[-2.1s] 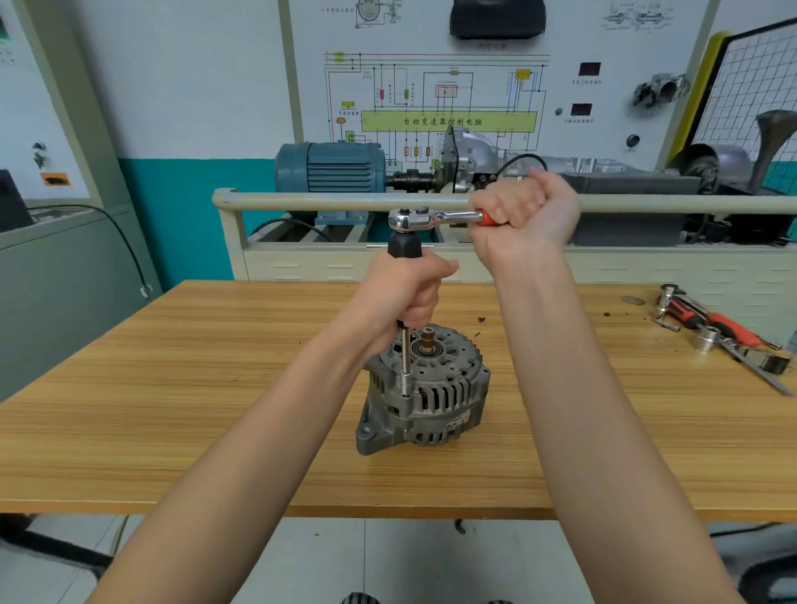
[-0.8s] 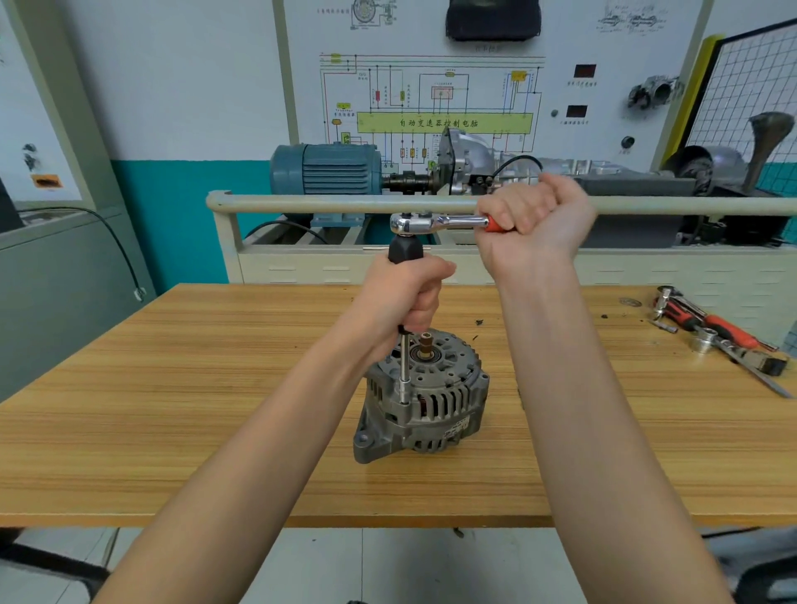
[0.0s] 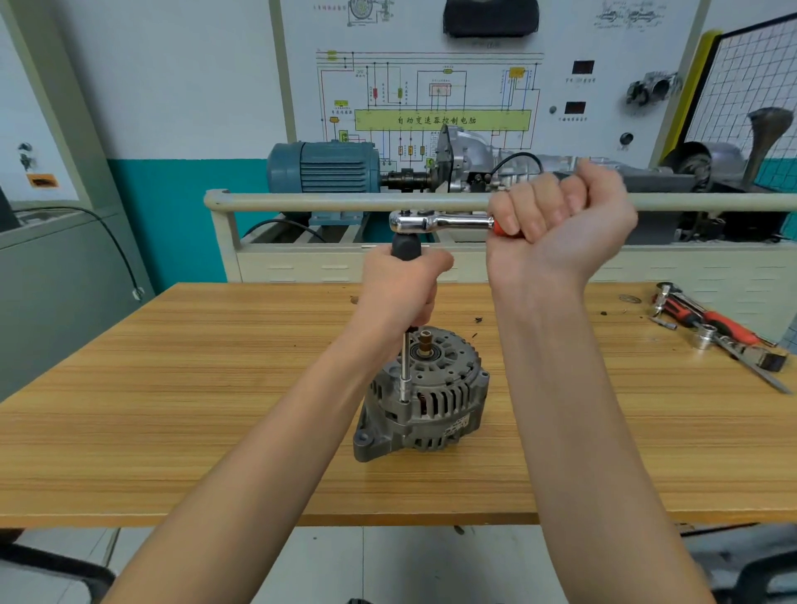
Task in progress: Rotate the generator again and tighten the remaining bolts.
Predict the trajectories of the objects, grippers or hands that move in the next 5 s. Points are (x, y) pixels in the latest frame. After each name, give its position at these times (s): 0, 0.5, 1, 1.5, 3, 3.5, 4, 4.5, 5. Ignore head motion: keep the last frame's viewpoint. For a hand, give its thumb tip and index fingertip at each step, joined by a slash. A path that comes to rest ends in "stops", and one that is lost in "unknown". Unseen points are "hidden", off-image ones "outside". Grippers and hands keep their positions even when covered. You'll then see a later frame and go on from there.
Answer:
red-handled ratchet wrench: (473, 223) (461, 216) (447, 211) (457, 211) (462, 217) (455, 212) (461, 212) (480, 218) (467, 220)
left hand: (447, 266)/(423, 275) (439, 266)/(405, 279) (455, 265)/(412, 281) (455, 274)/(417, 288) (440, 270)/(413, 276) (455, 274)/(412, 286) (457, 279)/(417, 290) (464, 280)/(431, 288) (445, 271)/(420, 281)
right hand: (558, 162)/(581, 211) (534, 153)/(557, 195) (481, 160)/(512, 191) (504, 152)/(537, 186) (519, 162)/(546, 193) (502, 155)/(535, 190) (519, 155)/(548, 188) (547, 161)/(575, 199) (543, 157)/(568, 205)

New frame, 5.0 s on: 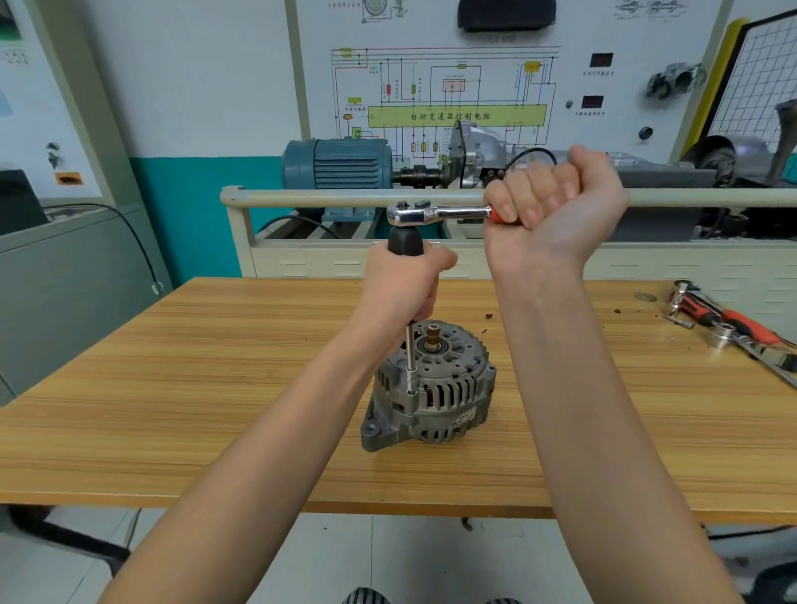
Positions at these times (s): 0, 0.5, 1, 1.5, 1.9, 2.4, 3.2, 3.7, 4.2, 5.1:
left hand: (452, 265)/(427, 274) (446, 261)/(424, 265) (462, 257)/(422, 274) (468, 265)/(427, 281) (457, 267)/(425, 273) (451, 270)/(426, 273) (462, 269)/(428, 278) (456, 264)/(426, 267) (452, 263)/(426, 266) (470, 274)/(421, 281)
right hand: (551, 149)/(574, 197) (547, 151)/(568, 197) (522, 154)/(552, 193) (515, 156)/(546, 191) (540, 143)/(570, 184) (557, 144)/(576, 197) (514, 147)/(547, 182) (542, 142)/(568, 178) (561, 143)/(581, 189) (514, 159)/(547, 194)

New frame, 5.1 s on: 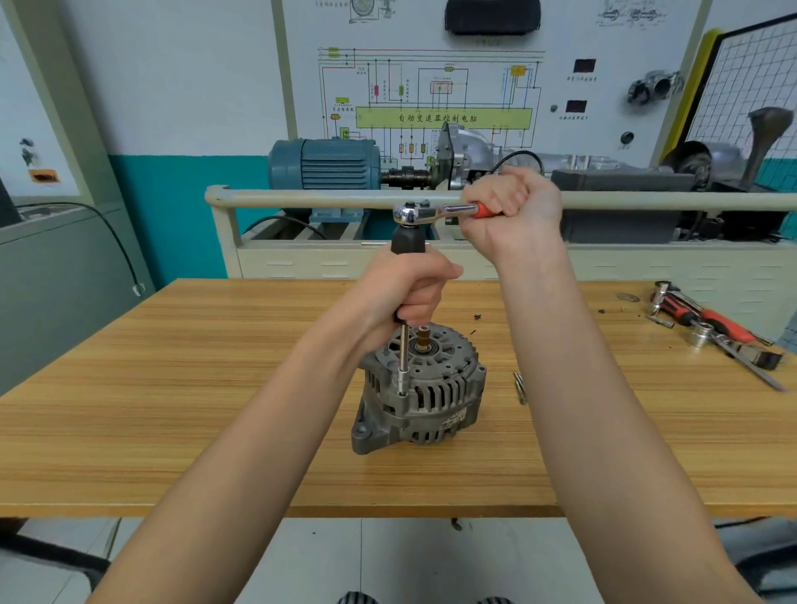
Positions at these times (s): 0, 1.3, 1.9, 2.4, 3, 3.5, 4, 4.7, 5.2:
left hand: (460, 275)/(412, 282) (441, 265)/(406, 270) (455, 266)/(412, 273) (456, 272)/(413, 276) (457, 262)/(415, 273) (460, 259)/(425, 276) (449, 254)/(419, 268) (458, 265)/(419, 273) (449, 264)/(416, 268)
right hand: (504, 161)/(536, 197) (513, 153)/(540, 189) (520, 157)/(549, 194) (511, 153)/(540, 184) (503, 155)/(534, 187) (514, 151)/(546, 181) (533, 146)/(559, 185) (513, 153)/(543, 182) (520, 146)/(548, 182)

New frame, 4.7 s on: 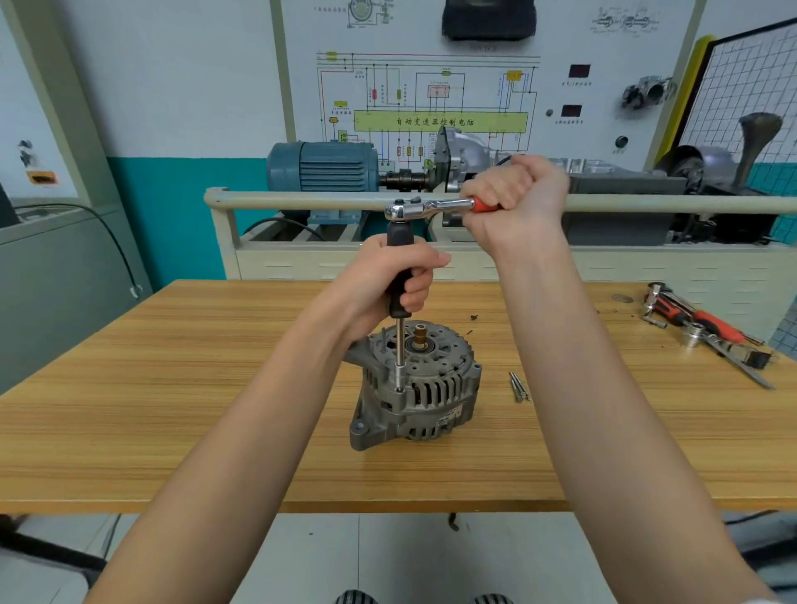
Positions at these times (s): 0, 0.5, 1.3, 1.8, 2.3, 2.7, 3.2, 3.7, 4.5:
left hand: (453, 265)/(415, 272) (444, 264)/(413, 267) (448, 266)/(414, 271) (449, 268)/(410, 273) (449, 269)/(413, 277) (425, 262)/(407, 264) (425, 259)/(410, 260) (438, 258)/(410, 260) (425, 258)/(405, 262)
right hand: (506, 157)/(534, 185) (513, 150)/(539, 184) (509, 165)/(535, 199) (506, 158)/(534, 189) (507, 155)/(534, 186) (534, 143)/(549, 196) (528, 154)/(547, 192) (504, 158)/(533, 192) (529, 145)/(548, 193)

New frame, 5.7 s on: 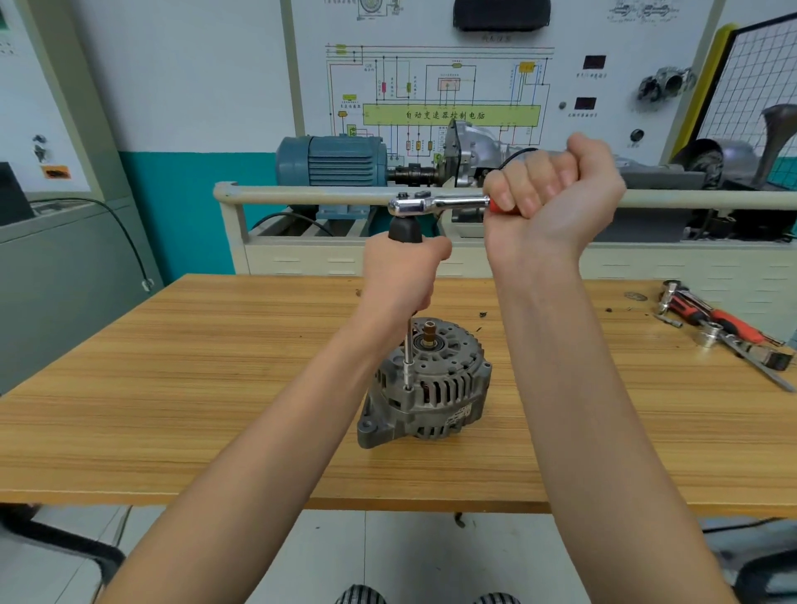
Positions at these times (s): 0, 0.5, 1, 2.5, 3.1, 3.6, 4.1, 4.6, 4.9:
red-handled ratchet wrench: (472, 202) (465, 204) (471, 204) (487, 205) (484, 207) (487, 210) (482, 205) stops
left hand: (443, 260)/(425, 259) (430, 255)/(411, 258) (444, 257)/(420, 260) (466, 259)/(434, 269) (454, 260)/(430, 263) (454, 249)/(432, 261) (454, 255)/(426, 261) (474, 262)/(430, 272) (454, 256)/(429, 261)
right hand: (553, 135)/(571, 185) (546, 137)/(563, 193) (537, 148)/(562, 188) (557, 147)/(585, 189) (564, 142)/(587, 190) (573, 153)/(591, 203) (544, 152)/(571, 189) (520, 152)/(553, 190) (561, 140)/(580, 191)

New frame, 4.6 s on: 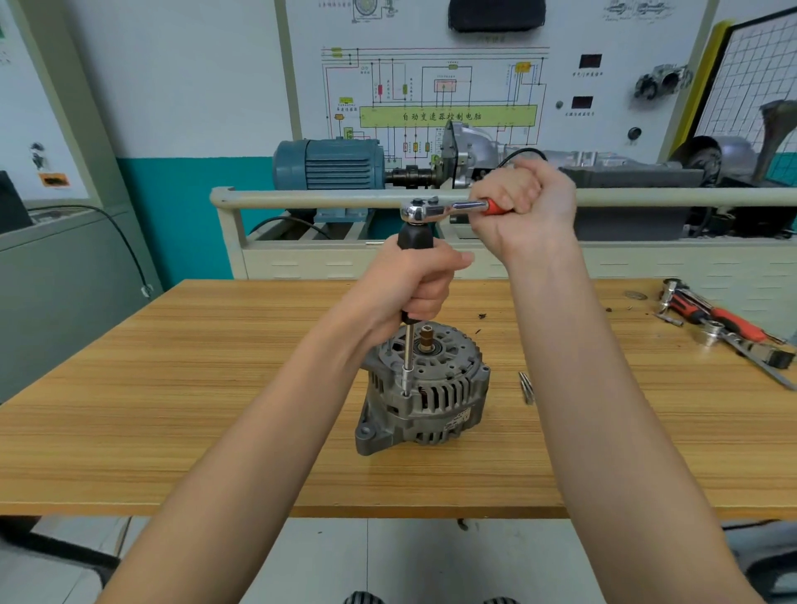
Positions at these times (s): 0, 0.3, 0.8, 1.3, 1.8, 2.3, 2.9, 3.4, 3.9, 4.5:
left hand: (469, 265)/(424, 277) (449, 259)/(424, 266) (443, 262)/(418, 268) (442, 265)/(419, 269) (470, 271)/(426, 277) (470, 276)/(423, 281) (463, 274)/(422, 281) (462, 274)/(424, 279) stops
right hand: (514, 154)/(548, 192) (554, 142)/(574, 193) (554, 148)/(574, 201) (536, 151)/(564, 192) (521, 157)/(552, 198) (521, 154)/(553, 190) (519, 151)/(550, 186) (530, 149)/(561, 185) (550, 144)/(579, 187) (543, 141)/(571, 184)

